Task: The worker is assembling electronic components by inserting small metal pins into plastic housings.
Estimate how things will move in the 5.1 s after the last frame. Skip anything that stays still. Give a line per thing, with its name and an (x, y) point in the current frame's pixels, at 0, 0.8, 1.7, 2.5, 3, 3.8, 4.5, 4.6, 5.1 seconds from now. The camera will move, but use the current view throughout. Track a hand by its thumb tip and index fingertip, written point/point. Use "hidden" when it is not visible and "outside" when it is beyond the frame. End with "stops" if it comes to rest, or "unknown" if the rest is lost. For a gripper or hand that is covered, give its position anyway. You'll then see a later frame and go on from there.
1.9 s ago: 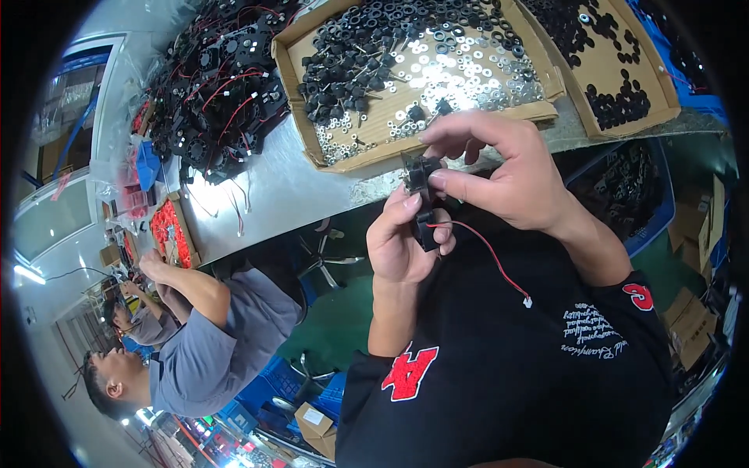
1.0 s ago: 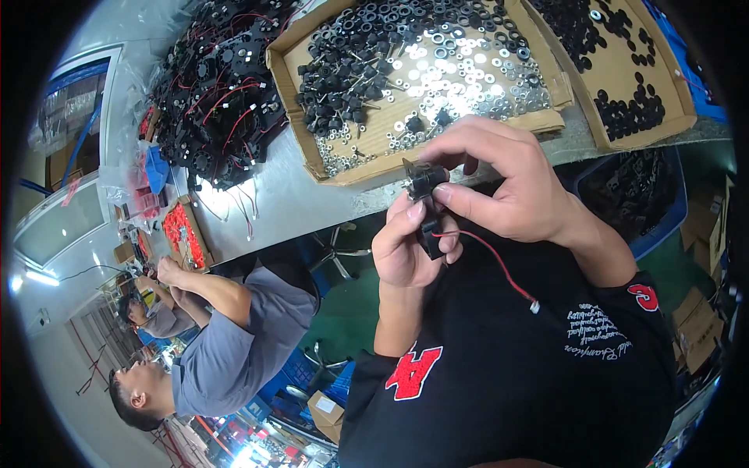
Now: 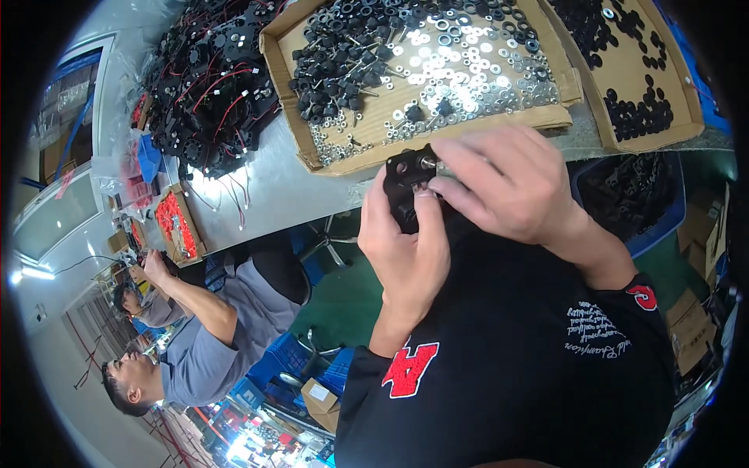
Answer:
black fan plate with red wire: (413, 187) (204, 191) hidden hidden hidden hidden hidden hidden hidden
left hand: (426, 188)/(403, 164) (191, 180)/(193, 166) (290, 164)/(285, 158) (420, 194)/(418, 188) (456, 179)/(455, 171) (525, 224)/(510, 171) (372, 194)/(392, 160) (371, 185)/(385, 156) (396, 198)/(360, 147)

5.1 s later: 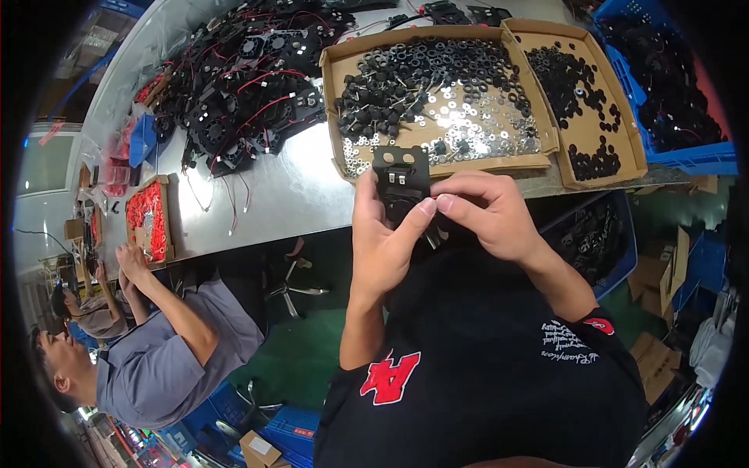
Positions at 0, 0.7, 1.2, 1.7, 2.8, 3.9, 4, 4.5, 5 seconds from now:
black fan plate with red wire: (404, 190) (381, 215) (375, 218) (378, 228) (388, 226) (463, 205) (461, 200) (415, 196) (414, 185)
black knob with metal pin: hidden hidden (433, 97) (430, 108) (465, 168) (550, 147) (512, 179) (487, 178) (463, 175)
left hand: (432, 200)/(405, 159) (415, 221)/(390, 190) (402, 227)/(371, 186) (367, 225)/(414, 194) (375, 211)/(404, 187) (497, 201)/(481, 187) (499, 193)/(483, 181) (447, 176)/(443, 164) (430, 165)/(434, 151)
right hand: (447, 199)/(435, 194) (516, 165)/(512, 148) (429, 106)/(433, 98) (430, 121)/(418, 104) (478, 172)/(477, 154) (538, 155)/(545, 145) (504, 181)/(513, 164) (481, 192)/(485, 164) (459, 182)/(446, 155)

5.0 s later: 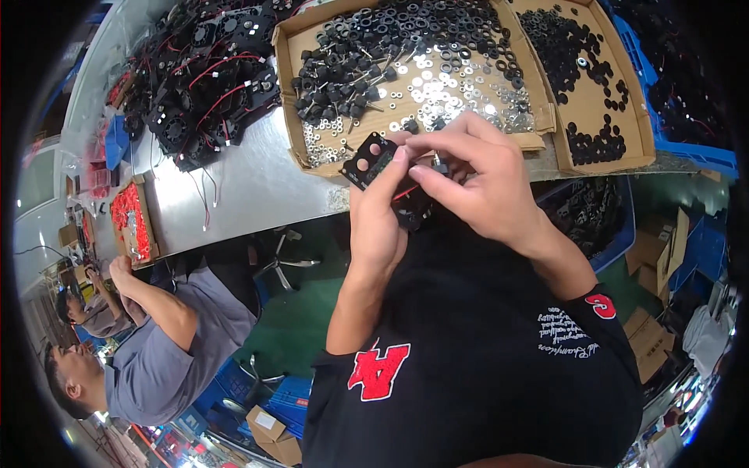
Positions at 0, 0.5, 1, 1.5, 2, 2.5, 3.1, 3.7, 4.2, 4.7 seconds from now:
black fan plate with red wire: (384, 175) (396, 158) (398, 169) (367, 171) (375, 176) (383, 174) (407, 179) (411, 200) (416, 193) (416, 201)
black knob with metal pin: (438, 165) (444, 159) (451, 142) (442, 142) (431, 160) (433, 159) (433, 155) (430, 185) (423, 184) (405, 189)
left hand: (400, 154)/(407, 134) (423, 151)/(410, 131) (434, 155)/(416, 140) (406, 149)/(395, 134) (412, 152)/(401, 133) (417, 152)/(402, 136) (443, 166)/(441, 151) (427, 222)/(437, 172) (434, 202)/(424, 157) (409, 200)/(392, 153)
right hand: (434, 172)/(417, 143) (433, 163)/(425, 148) (447, 147)/(454, 125) (450, 161)/(449, 135) (448, 167)/(439, 145) (442, 171)/(443, 142) (447, 169)/(444, 139) (445, 194)/(434, 169) (437, 194)/(437, 172) (439, 195)/(426, 167)

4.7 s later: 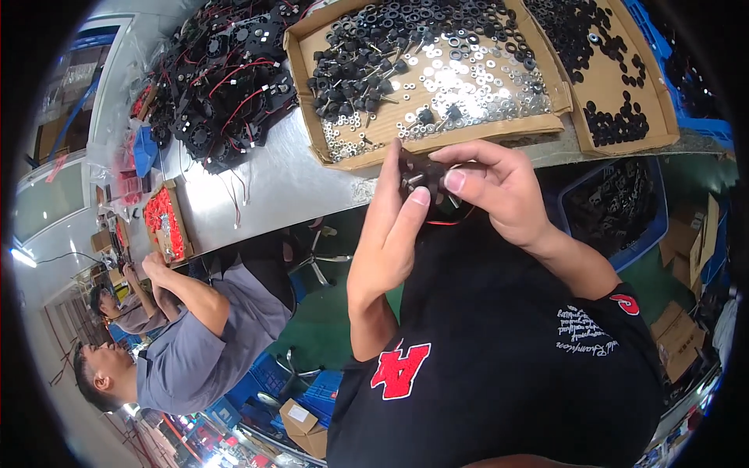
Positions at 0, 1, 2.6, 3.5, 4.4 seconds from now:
black fan plate with red wire: (431, 190) (410, 195) (372, 211) (447, 222) (397, 209)
black knob with metal pin: (419, 178) (427, 180) (381, 186) (456, 193) (412, 188)
left hand: (422, 188)/(406, 143) (426, 200)/(419, 169) (376, 200)/(383, 180) (461, 206)/(453, 189) (411, 205)/(408, 184)
right hand: (453, 182)/(438, 154) (440, 181)/(427, 163) (400, 184)/(381, 168) (478, 189)/(457, 179) (434, 190)/(407, 176)

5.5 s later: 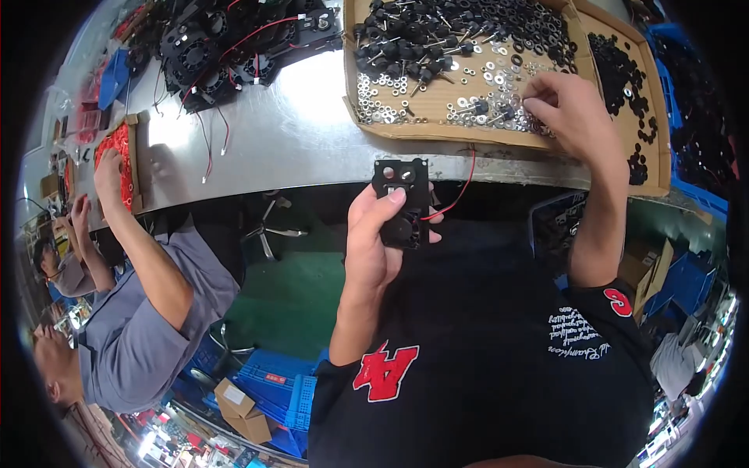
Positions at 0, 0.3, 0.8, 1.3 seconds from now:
black fan plate with red wire: (401, 204) (401, 197) (414, 190) (394, 195)
black knob with metal pin: (407, 174) (410, 168) (414, 161) (397, 164)
small black washer: (407, 174) (410, 168) (414, 161) hidden
left hand: (398, 189)/(416, 175) (404, 182)/(412, 166) (397, 170)/(431, 162) (360, 174)/(417, 153)
right hand: (536, 104)/(536, 96) (549, 85)/(543, 77) (544, 84)/(539, 68) (531, 108)/(533, 100)

